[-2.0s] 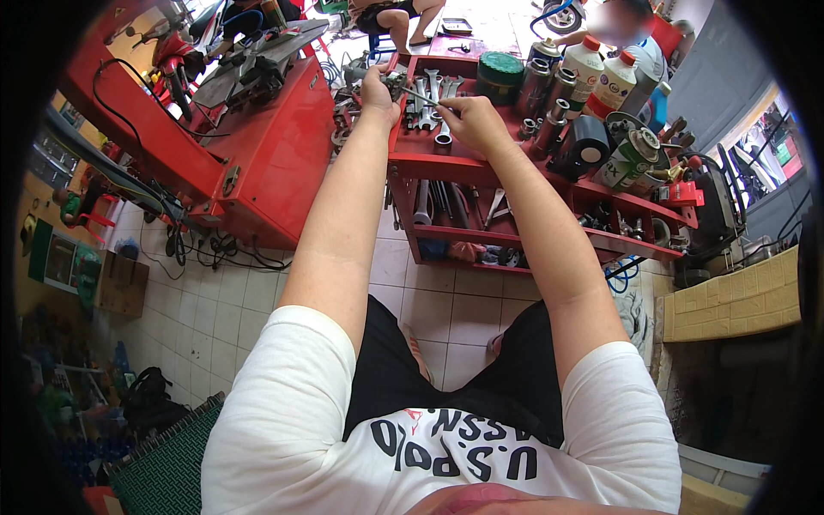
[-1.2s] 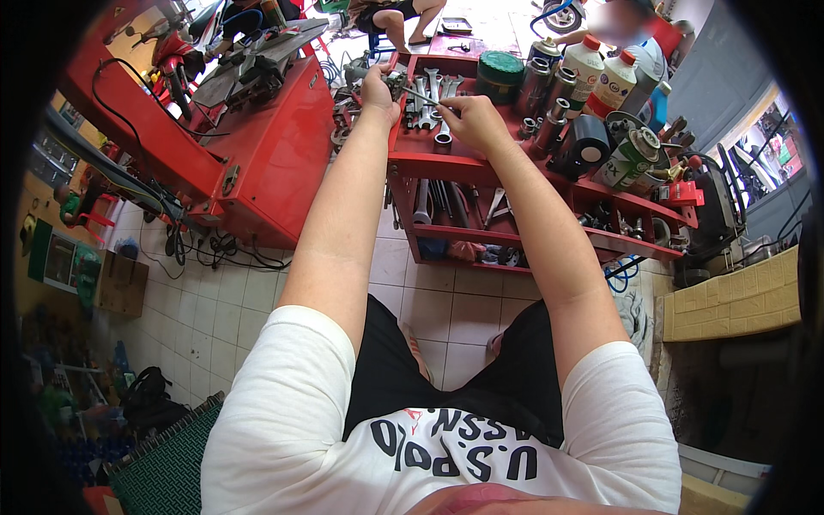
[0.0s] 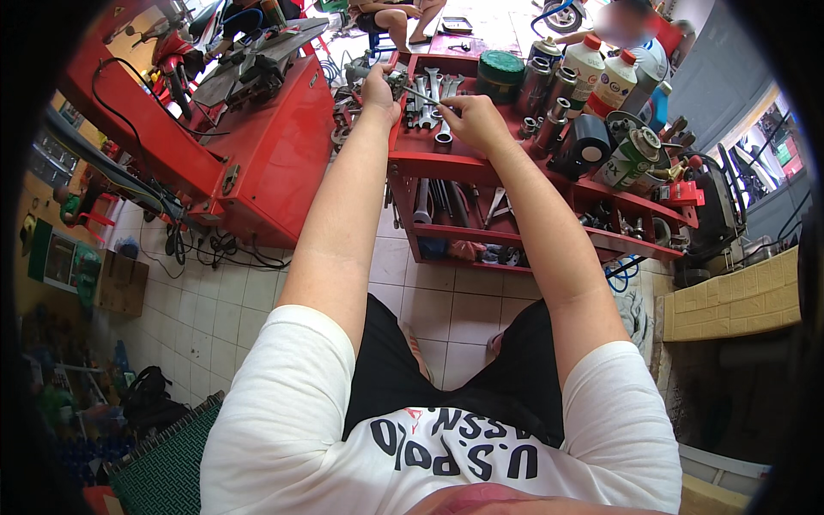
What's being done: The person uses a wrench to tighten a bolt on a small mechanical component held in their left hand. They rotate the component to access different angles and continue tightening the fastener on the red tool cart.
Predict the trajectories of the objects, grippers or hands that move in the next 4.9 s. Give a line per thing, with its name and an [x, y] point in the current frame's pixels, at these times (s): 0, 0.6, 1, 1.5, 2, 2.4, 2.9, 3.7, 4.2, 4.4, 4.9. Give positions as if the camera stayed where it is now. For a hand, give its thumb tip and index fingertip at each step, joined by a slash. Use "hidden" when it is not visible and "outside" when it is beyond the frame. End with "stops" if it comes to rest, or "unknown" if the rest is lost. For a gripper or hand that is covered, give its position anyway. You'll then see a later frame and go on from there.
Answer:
left hand: [386, 64]/[392, 67] [383, 59]/[389, 62] [382, 58]/[390, 61] [381, 59]/[390, 62] [369, 49]/[387, 64] [372, 51]/[391, 64] [379, 51]/[385, 62] [389, 59]/[391, 64] [384, 58]/[387, 61] stops

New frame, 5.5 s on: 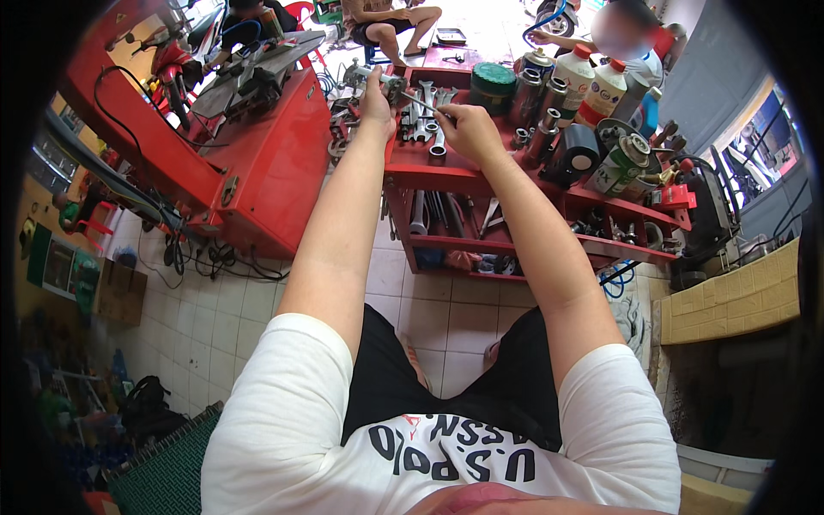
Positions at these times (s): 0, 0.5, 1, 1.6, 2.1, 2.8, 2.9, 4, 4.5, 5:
left hand: [375, 66]/[396, 76] [388, 67]/[394, 77] [397, 70]/[395, 75] [399, 73]/[395, 78] [399, 73]/[395, 77] [399, 73]/[394, 78] [400, 73]/[395, 78] [393, 78]/[395, 81] stops

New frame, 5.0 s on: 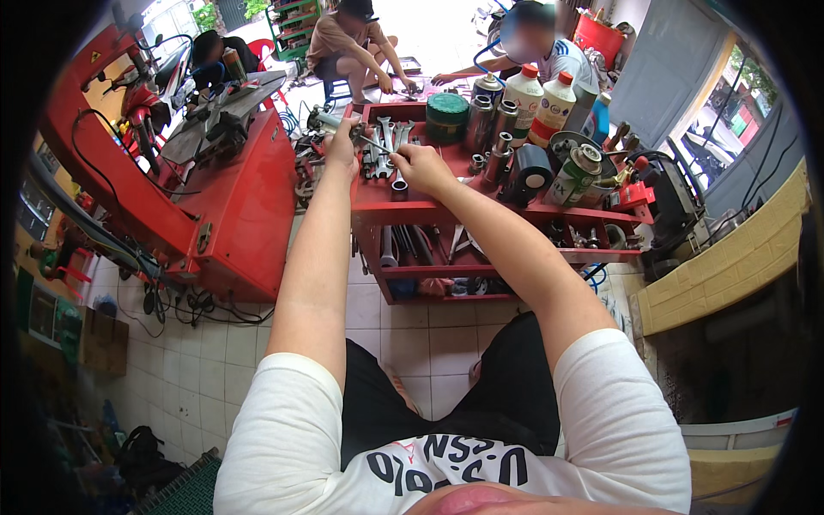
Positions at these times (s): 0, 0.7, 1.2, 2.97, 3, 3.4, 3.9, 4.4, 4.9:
left hand: [352, 118]/[355, 120] [343, 109]/[353, 110] [345, 115]/[351, 118] [327, 110]/[342, 121] [327, 110]/[343, 120] [336, 113]/[341, 117] [345, 110]/[347, 115] stops

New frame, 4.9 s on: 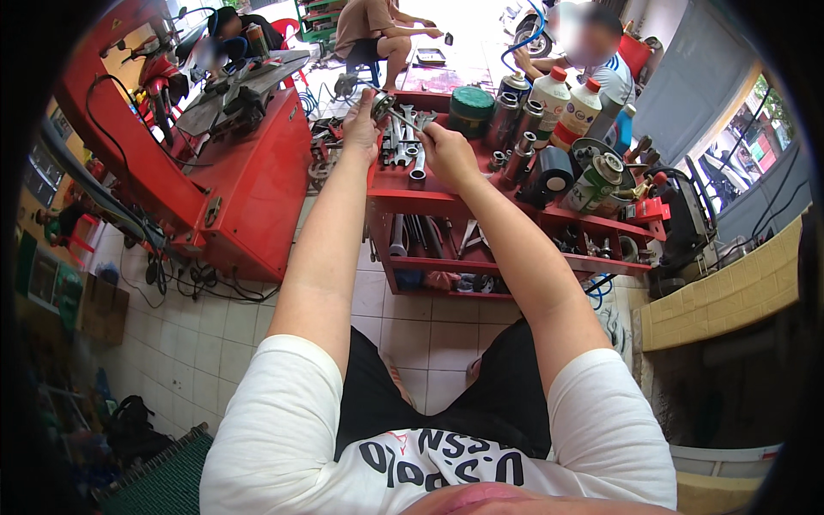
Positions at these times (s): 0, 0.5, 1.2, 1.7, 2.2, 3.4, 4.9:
metal puller tool with long threaded rod: [382, 107] [393, 100] [391, 99] [396, 87] [397, 93] [396, 97] [402, 92]
left hand: [369, 91]/[374, 97] [377, 92]/[379, 97] [386, 95]/[380, 96] [382, 97]/[381, 100] [391, 96]/[390, 101] [379, 92]/[391, 100] [392, 98]/[384, 103]

